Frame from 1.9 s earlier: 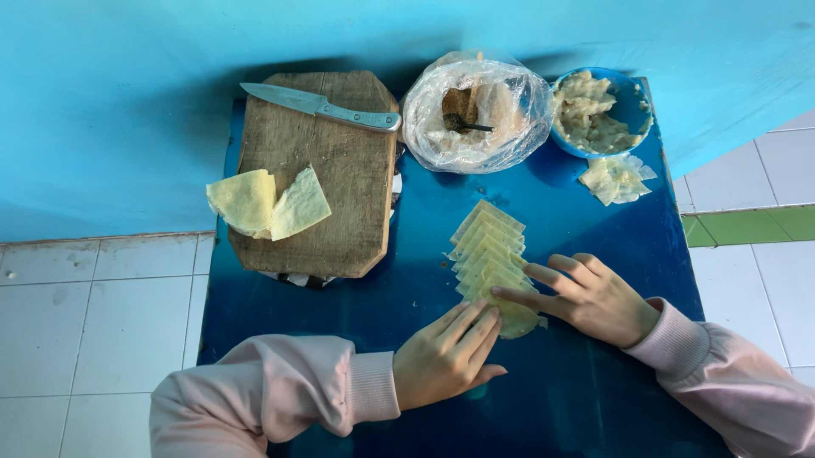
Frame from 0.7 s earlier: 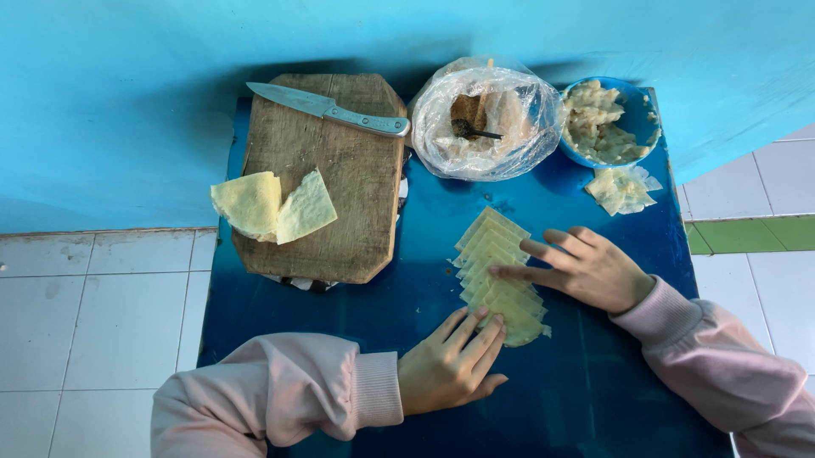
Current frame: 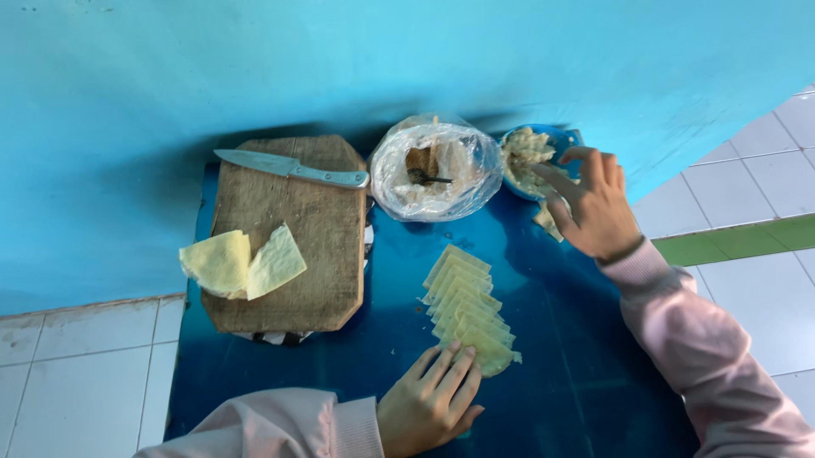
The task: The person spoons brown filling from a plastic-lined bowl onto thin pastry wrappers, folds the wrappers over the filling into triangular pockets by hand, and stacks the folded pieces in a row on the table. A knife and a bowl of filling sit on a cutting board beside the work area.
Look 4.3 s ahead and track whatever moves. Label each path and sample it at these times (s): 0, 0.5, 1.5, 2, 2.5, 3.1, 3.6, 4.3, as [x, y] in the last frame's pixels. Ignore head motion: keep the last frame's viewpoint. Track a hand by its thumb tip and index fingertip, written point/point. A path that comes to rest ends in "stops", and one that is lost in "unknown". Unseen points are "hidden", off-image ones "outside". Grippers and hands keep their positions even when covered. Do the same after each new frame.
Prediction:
left hand: [478, 413]/[473, 368] [479, 409]/[474, 368] [463, 363]/[446, 318] [465, 362]/[447, 316] [464, 361]/[447, 319] stops
right hand: [551, 197]/[532, 166] [535, 180]/[539, 172] [487, 308]/[460, 280] [488, 335]/[454, 299] [484, 295]/[453, 268] [477, 273]/[453, 245] [558, 197]/[537, 186] [577, 172]/[541, 183]

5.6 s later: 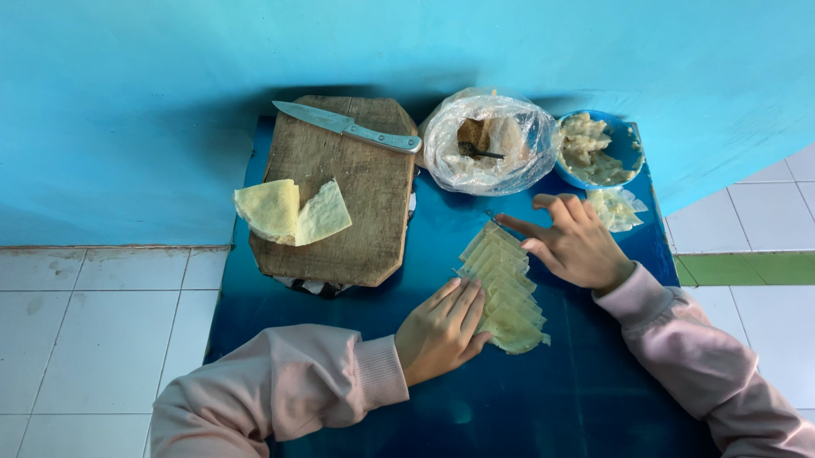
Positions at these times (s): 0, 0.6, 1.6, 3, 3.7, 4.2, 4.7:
left hand: [489, 335]/[478, 291] [489, 331]/[479, 288] [489, 357]/[487, 331] [491, 356]/[491, 329] [491, 358]/[494, 332] [485, 360]/[486, 334] [485, 357]/[487, 333]
right hand: [520, 251]/[497, 220] [511, 252]/[488, 220] [541, 332]/[508, 315] [520, 266]/[493, 237] [592, 232]/[522, 252] [533, 340]/[504, 316] [543, 359]/[521, 315]

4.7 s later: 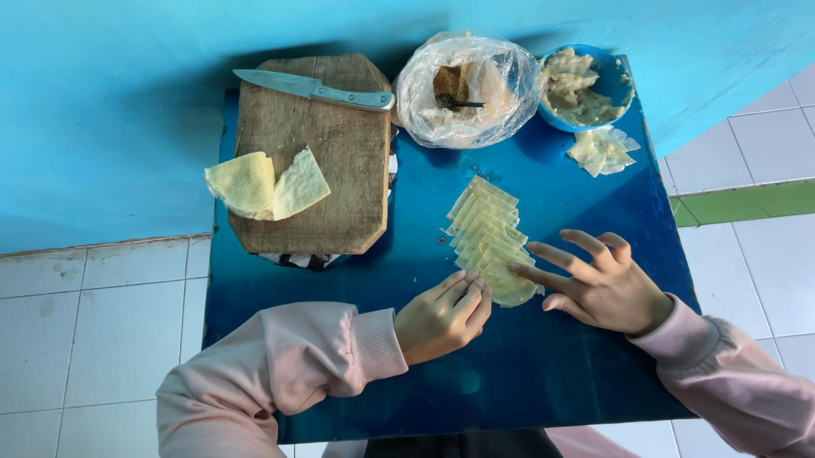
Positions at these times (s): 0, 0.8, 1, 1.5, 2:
left hand: [481, 312]/[481, 289] [474, 289]/[481, 285] stops
right hand: [539, 309]/[514, 268] [485, 121]/[505, 101] [465, 115]/[482, 93] [453, 102]/[459, 84] [470, 93]/[490, 79]

